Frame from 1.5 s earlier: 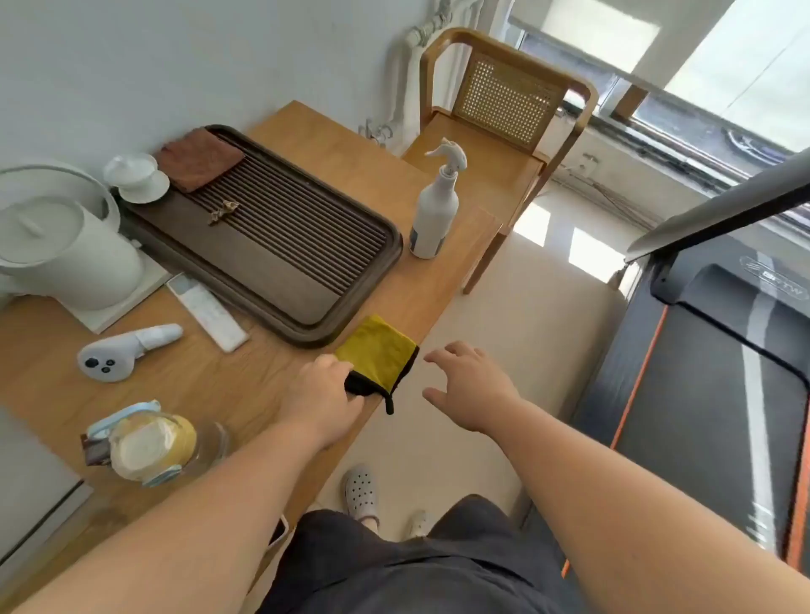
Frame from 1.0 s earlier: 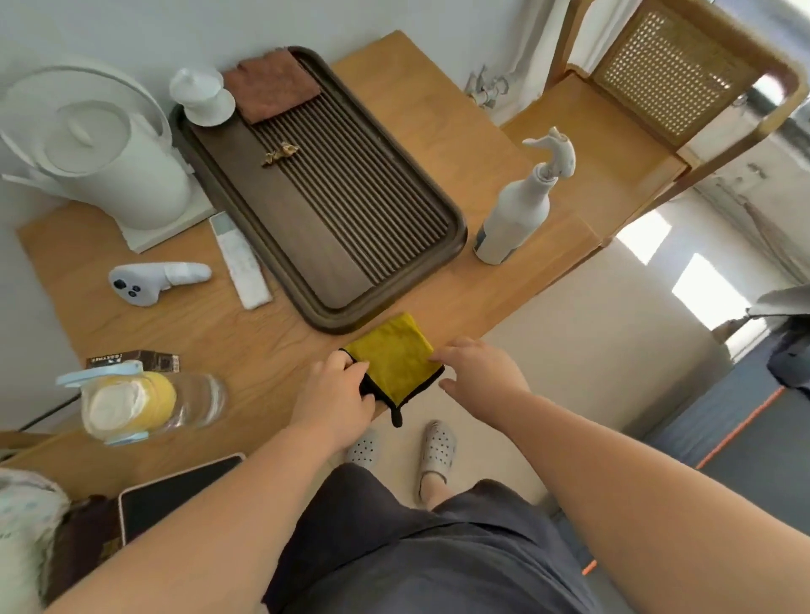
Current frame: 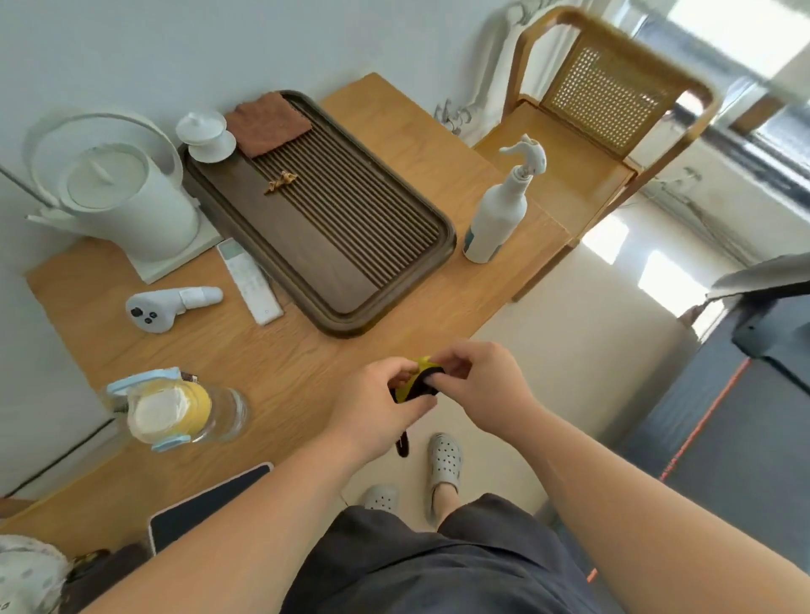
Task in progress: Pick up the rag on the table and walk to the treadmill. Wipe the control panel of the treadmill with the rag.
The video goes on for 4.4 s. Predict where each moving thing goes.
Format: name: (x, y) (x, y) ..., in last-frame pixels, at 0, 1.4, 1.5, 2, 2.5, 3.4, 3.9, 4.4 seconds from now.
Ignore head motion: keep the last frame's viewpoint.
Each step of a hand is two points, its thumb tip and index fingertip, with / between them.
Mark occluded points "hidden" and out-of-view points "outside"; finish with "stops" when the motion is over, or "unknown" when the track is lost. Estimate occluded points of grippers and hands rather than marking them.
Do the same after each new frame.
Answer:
yellow and dark gray rag: (416, 381) outside hidden hidden outside outside outside outside
left hand: (436, 396)/(429, 370) outside unknown
right hand: (430, 378)/(428, 371) outside unknown

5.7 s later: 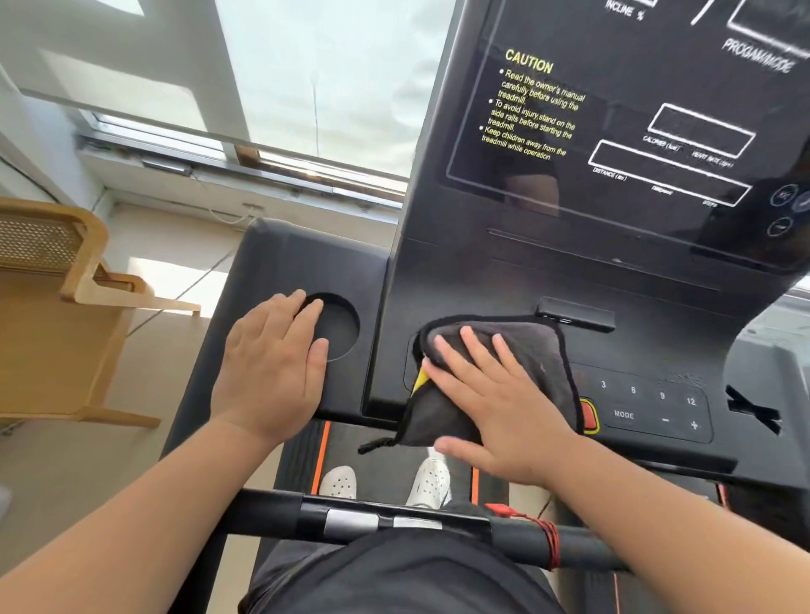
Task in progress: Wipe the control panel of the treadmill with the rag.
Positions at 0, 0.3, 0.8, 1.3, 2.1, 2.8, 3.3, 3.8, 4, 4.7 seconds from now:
yellow and dark gray rag: (494, 382) (443, 371) (459, 365) (524, 391) (443, 379) (458, 382) (509, 394) (654, 427) (677, 425) (678, 415)
left hand: (316, 338)/(309, 308) (315, 339)/(307, 307) (312, 340)/(303, 302) (310, 346)/(305, 305) (313, 344)/(308, 306) (312, 338)/(305, 301) (434, 379)/(413, 329) (512, 401)/(487, 350) (540, 398)/(506, 344) (541, 402)/(501, 342)
right hand: (434, 438)/(427, 361) (377, 414)/(383, 333) (393, 375)/(416, 312) (445, 389)/(487, 338) (373, 396)/(375, 342) (392, 406)/(398, 344) (433, 414)/(436, 352) (615, 427)/(630, 374) (647, 411)/(681, 369) (637, 393)/(662, 341)

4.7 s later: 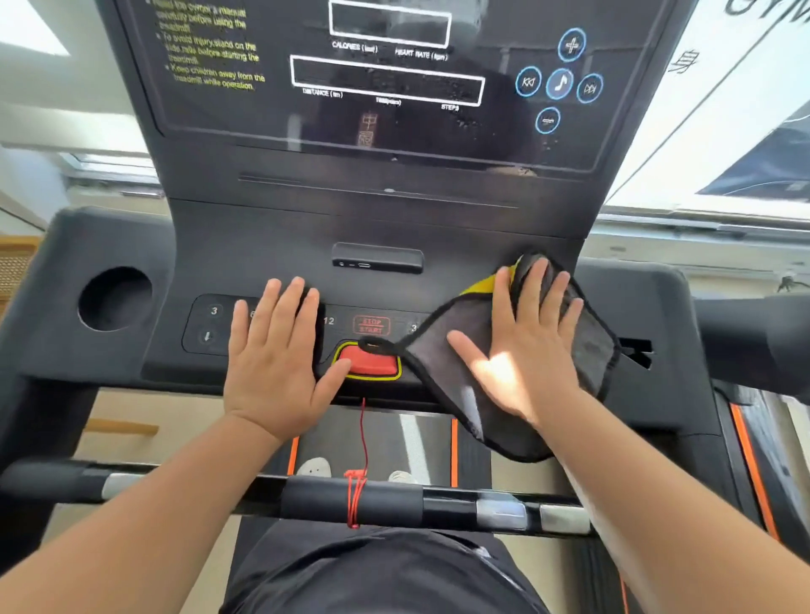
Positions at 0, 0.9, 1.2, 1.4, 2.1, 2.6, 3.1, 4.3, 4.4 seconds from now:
yellow and dark gray rag: (513, 354) (489, 372) (520, 354) (476, 342) (460, 357) (469, 355) (486, 377) (515, 334) (484, 336)
right hand: (454, 334)/(504, 278) (429, 417)/(425, 347) (470, 347)/(492, 287) (418, 343)/(441, 278) (413, 377)/(420, 309) (418, 385)/(424, 313) (448, 450)/(420, 373) (464, 323)/(490, 258) (429, 338)/(454, 271)

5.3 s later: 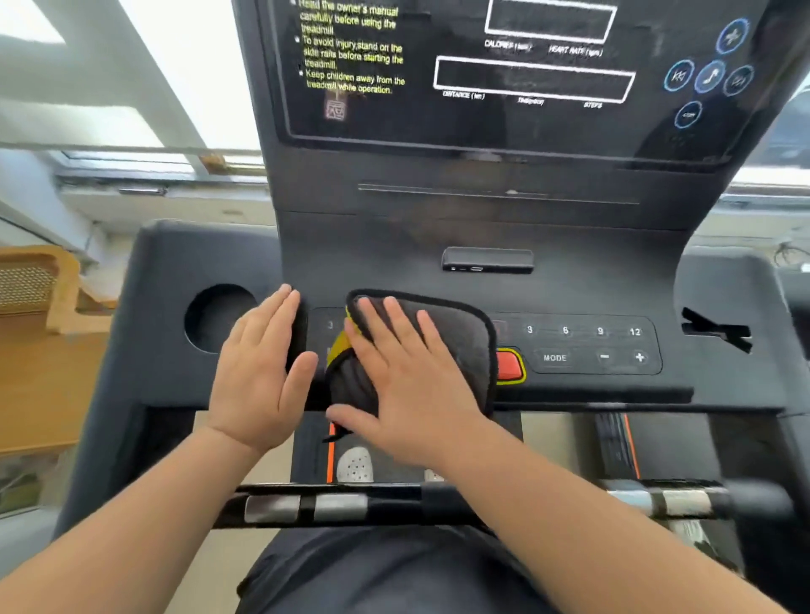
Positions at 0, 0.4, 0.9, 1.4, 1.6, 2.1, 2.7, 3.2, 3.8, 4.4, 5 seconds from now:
yellow and dark gray rag: (415, 360) (478, 358) (428, 347) (360, 350) (414, 345) (363, 337) (320, 241) (424, 211) (398, 124) (421, 1) (454, 139)
left hand: (311, 337)/(292, 298) (269, 328)/(280, 291) (242, 326)/(265, 290) (226, 325)/(251, 295) (225, 325)/(251, 292) (213, 288)/(239, 261) (181, 207)/(201, 188) (245, 90)/(240, 44) (210, 63)/(238, 46) (208, 61)/(244, 51) (208, 61)/(244, 49)
right hand: (333, 406)/(354, 316) (396, 356)/(461, 299) (380, 349)/(424, 284) (296, 393)/(295, 318) (360, 344)/(387, 276) (306, 339)/(327, 260) (259, 235)/(258, 139) (404, 170)/(505, 111) (305, 133)/(312, 16) outside (417, 131)/(447, 19)

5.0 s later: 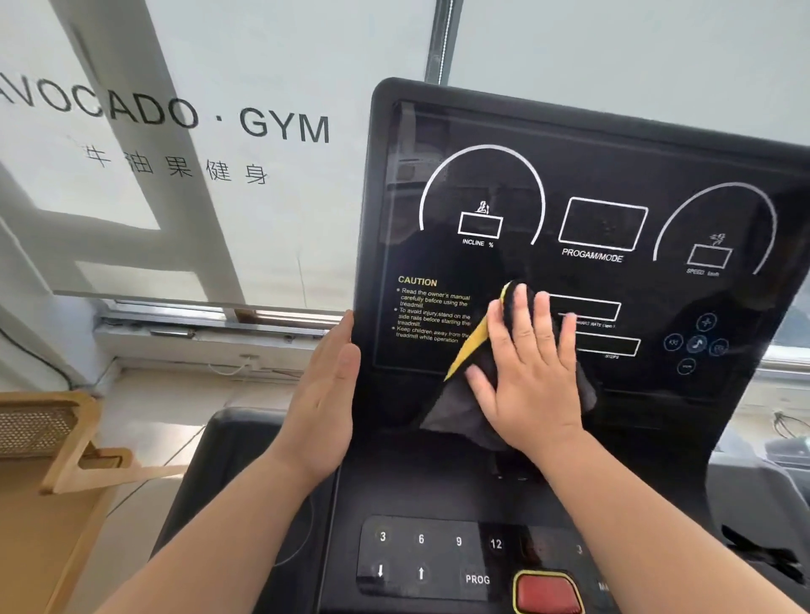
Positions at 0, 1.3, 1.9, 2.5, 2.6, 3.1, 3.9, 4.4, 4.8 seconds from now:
yellow and dark gray rag: (506, 373) (463, 248) (540, 187) (496, 257) (518, 178) (469, 337) (494, 314) (472, 310) (573, 338)
left hand: (348, 342)/(353, 307) (336, 306)/(354, 272) (330, 289)/(366, 269) (335, 298)/(363, 271) (337, 300)/(362, 272) (312, 306)/(358, 286) (353, 306)/(361, 279) (420, 323)/(374, 267) (451, 334)/(391, 258)
right hand: (472, 361)/(501, 297) (397, 253)/(398, 165) (463, 202)/(470, 104) (440, 275)/(402, 204) (444, 199)/(421, 106) (417, 353)/(376, 299) (440, 318)/(424, 249) (406, 309)/(417, 230) (512, 337)/(503, 267)

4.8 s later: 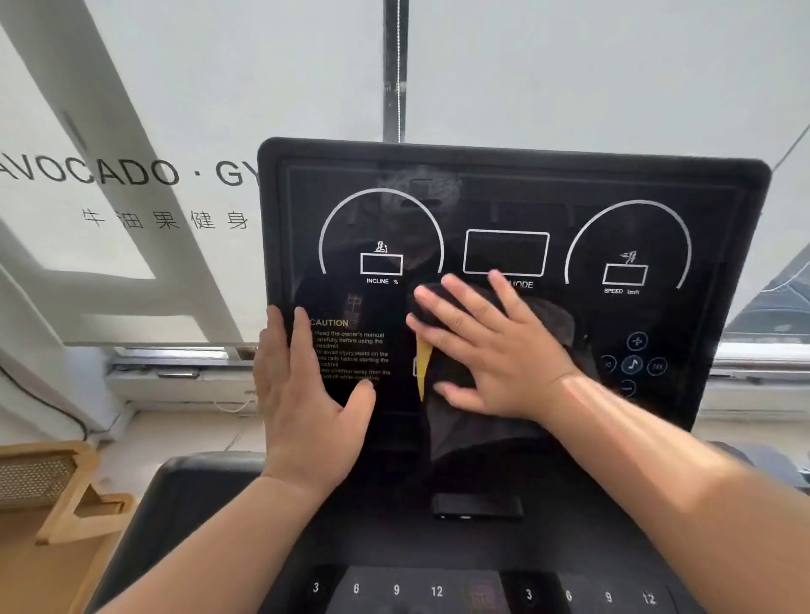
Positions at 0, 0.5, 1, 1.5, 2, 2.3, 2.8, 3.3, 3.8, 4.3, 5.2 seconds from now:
yellow and dark gray rag: (496, 370) (445, 373) (527, 371) (472, 394) (636, 313) (578, 279) (651, 368) (568, 346) (675, 344) (657, 394) (680, 261)
left hand: (364, 376)/(295, 305) (336, 402)/(286, 320) (335, 427)/(299, 336) (400, 414)/(363, 334) (465, 418)/(436, 340) (470, 398)/(439, 333) (484, 393)/(438, 336) (482, 389)/(436, 340) (534, 401)/(507, 323) (524, 398)/(505, 322) (520, 402)/(510, 324)
right hand: (439, 371)/(417, 303) (375, 387)/(398, 297) (469, 362)/(519, 278) (409, 409)/(404, 336) (561, 305)/(608, 216) (505, 273)/(539, 181) (576, 368)/(579, 297) (501, 343)/(515, 263) (611, 340)/(652, 253) (590, 404)/(596, 328) (620, 256)/(701, 158)

